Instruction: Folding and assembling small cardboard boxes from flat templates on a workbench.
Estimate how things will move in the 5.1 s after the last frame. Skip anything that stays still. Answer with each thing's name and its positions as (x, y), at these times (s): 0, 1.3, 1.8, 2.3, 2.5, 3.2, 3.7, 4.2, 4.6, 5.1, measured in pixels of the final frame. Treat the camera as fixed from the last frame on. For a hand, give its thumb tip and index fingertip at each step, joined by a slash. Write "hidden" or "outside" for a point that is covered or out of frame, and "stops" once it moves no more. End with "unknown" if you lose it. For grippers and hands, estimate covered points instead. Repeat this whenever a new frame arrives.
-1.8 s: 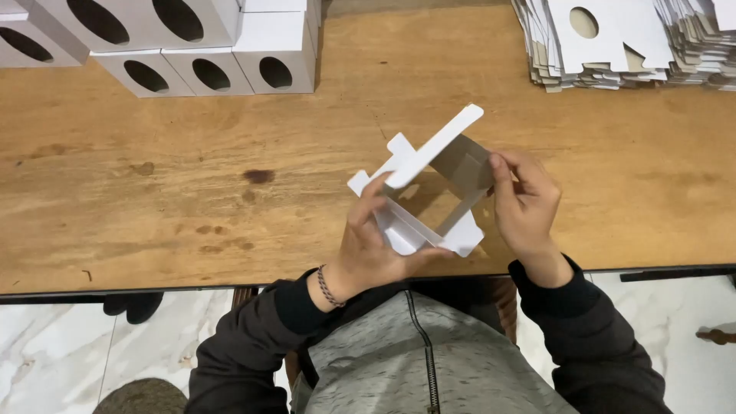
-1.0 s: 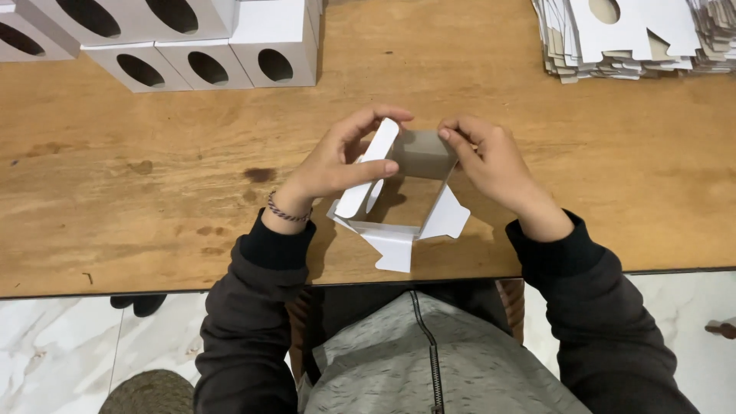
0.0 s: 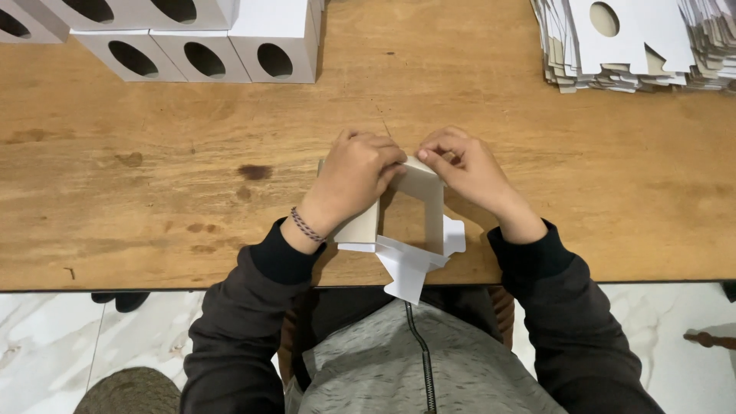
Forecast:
white cardboard box with oval window: (405, 219) (410, 221) (411, 218) (411, 220) (411, 215) (428, 220) (421, 208) (420, 205) (421, 202) (426, 199)
left hand: (402, 169)/(403, 166) (410, 166)/(411, 170) (393, 166)/(396, 170) (401, 169)/(406, 173) (393, 167)/(394, 170) (404, 277)/(411, 244) (413, 267)/(419, 252) (429, 241)/(421, 242) (411, 234)/(410, 240) (430, 232)/(434, 234)
right hand: (421, 155)/(417, 153) (422, 170)/(428, 173) (439, 162)/(456, 168) (418, 170)/(429, 170) (437, 167)/(454, 169) (445, 292)/(443, 243) (445, 273)/(442, 262) (436, 244)/(438, 239) (443, 237)/(444, 230) (445, 236)/(444, 228)

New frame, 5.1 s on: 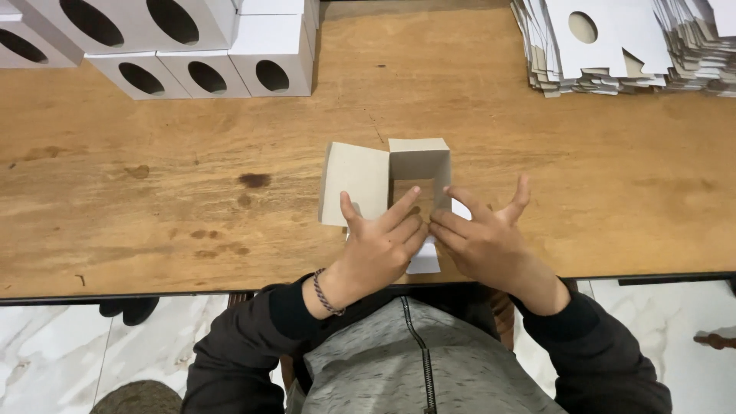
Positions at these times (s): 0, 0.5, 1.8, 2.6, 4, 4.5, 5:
white cardboard box with oval window: (414, 198) (407, 198) (427, 201) (418, 204) (409, 213) stops
left hand: (417, 229)/(423, 231) (390, 233)/(399, 230) (399, 201)/(394, 184) (385, 195)/(395, 166) (395, 167)/(398, 175) (394, 165)/(395, 171) (398, 165)/(404, 172)
right hand: (433, 232)/(432, 225) (442, 224)/(440, 221) (414, 242)/(406, 247) (455, 201)/(446, 158) (438, 174)/(436, 175) (450, 168)/(450, 170) (442, 170)/(444, 173)

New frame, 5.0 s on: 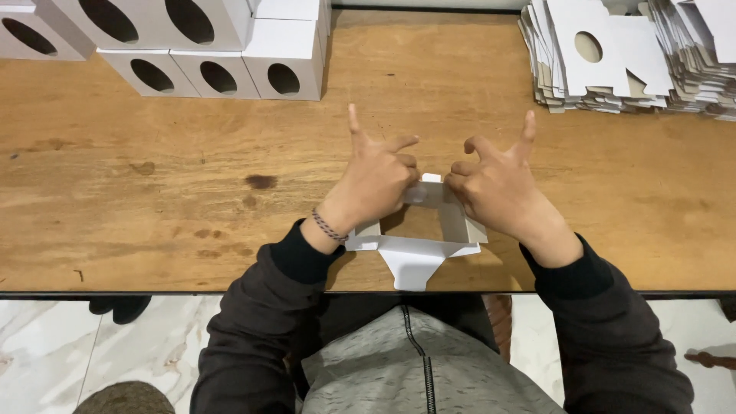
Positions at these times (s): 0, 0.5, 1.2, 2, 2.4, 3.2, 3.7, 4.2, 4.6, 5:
white cardboard box with oval window: (417, 221) (410, 224) (411, 214) (413, 211) (415, 214) (412, 205) (413, 216) (417, 213) (415, 218) (407, 212)
left hand: (409, 173)/(415, 180) (390, 176)/(396, 181) (393, 177)/(389, 178) (395, 136)/(394, 102) (402, 139)/(410, 137) (413, 164)/(413, 135) (416, 169)/(428, 175) (384, 193)/(391, 194) (392, 205)/(398, 202) (375, 210)/(380, 186)
right hand: (452, 179)/(453, 183) (413, 181)/(413, 179) (448, 177)/(459, 174) (453, 152)/(465, 117) (454, 146)/(463, 116) (438, 158)/(445, 143) (435, 179)/(435, 172) (446, 203)/(444, 196) (428, 218)/(420, 203) (468, 198)/(462, 189)

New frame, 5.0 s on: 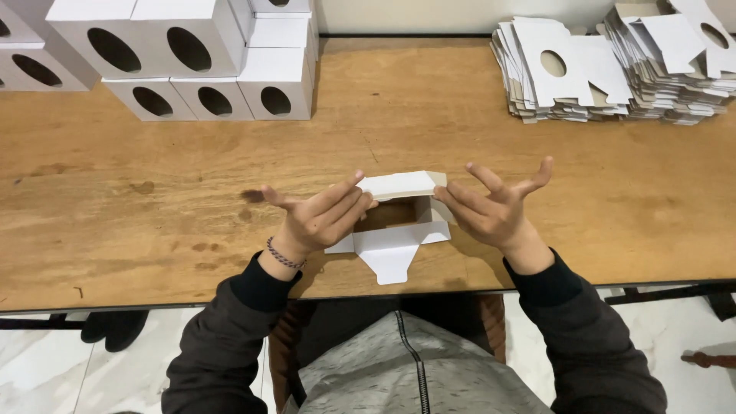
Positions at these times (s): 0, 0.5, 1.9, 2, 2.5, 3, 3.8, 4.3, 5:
white cardboard box with oval window: (393, 214) (397, 210) (410, 198) (416, 186) (406, 203) (381, 167) (425, 270) (422, 260) (431, 213)
left hand: (363, 211)/(367, 191) (377, 198)/(379, 198) (385, 218)/(363, 160) (373, 213)/(353, 151) (358, 189)/(351, 156) (380, 212)/(283, 191) (364, 222)/(381, 203) (406, 282)/(420, 232) (408, 262)/(399, 189)
right hand: (448, 199)/(442, 192) (436, 197)/(434, 194) (446, 210)/(465, 159) (446, 211)/(480, 151) (453, 204)/(477, 208) (425, 258)/(441, 206) (494, 281)/(449, 259) (460, 263)/(444, 223) (475, 226)/(472, 224)

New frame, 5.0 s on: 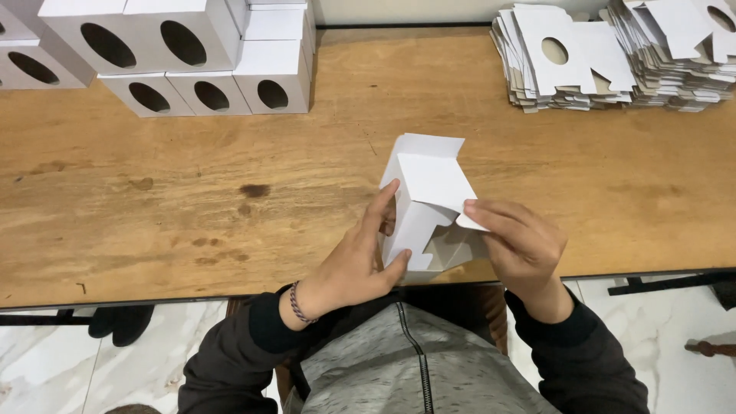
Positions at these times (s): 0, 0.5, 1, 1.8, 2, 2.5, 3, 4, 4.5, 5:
white cardboard box with oval window: (428, 205) (416, 195) (401, 182) (401, 185) (399, 193) (410, 201) (398, 199) (396, 205) (391, 199) (405, 209)
left hand: (405, 255)/(395, 181) (396, 229)/(393, 189) (392, 221)/(381, 180) (388, 221)/(377, 175) (397, 231)/(379, 174) (392, 225)/(383, 171) (401, 238)/(389, 193) (398, 242)/(386, 192) (388, 232)/(367, 180) (416, 252)/(405, 199)
right hand: (472, 217)/(469, 216) (471, 243)/(448, 234) (446, 216)/(458, 201) (442, 214)/(462, 199) (442, 219)/(452, 216) (443, 213)/(452, 190) (432, 220)/(434, 212) (431, 221)/(433, 218) (441, 207)/(441, 205) (429, 233)/(428, 231)

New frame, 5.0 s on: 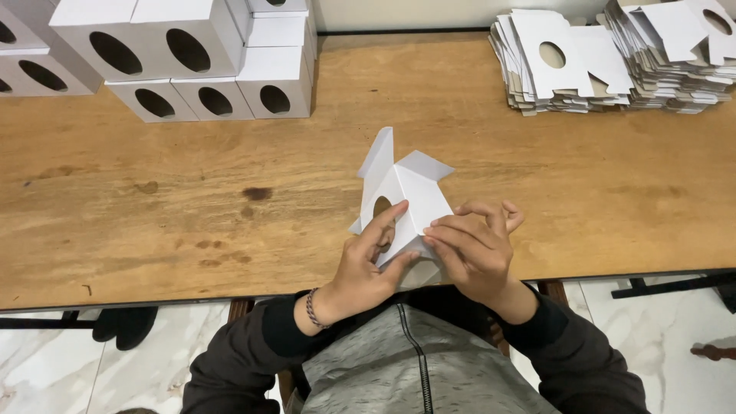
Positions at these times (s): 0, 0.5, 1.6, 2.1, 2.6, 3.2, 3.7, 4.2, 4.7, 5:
white cardboard box with oval window: (405, 210) (389, 198) (400, 191) (402, 189) (410, 201) (408, 199) (416, 203) (411, 201) (401, 200) (400, 198)
left hand: (416, 253)/(405, 201) (378, 218)/(344, 161) (384, 220)/(382, 195) (395, 233)/(398, 218) (401, 261)/(404, 209) (400, 256)/(400, 205) (404, 266)/(413, 227) (400, 257)/(407, 220) (386, 255)/(390, 228) (380, 253)/(386, 228)
right hand: (428, 234)/(428, 232) (438, 209)/(443, 187) (436, 259)/(420, 255) (425, 232)/(418, 229) (413, 260)/(417, 225) (410, 265)/(416, 224) (407, 273)/(413, 238) (414, 256)/(408, 254) (424, 259)/(410, 258) (434, 252)/(421, 251)

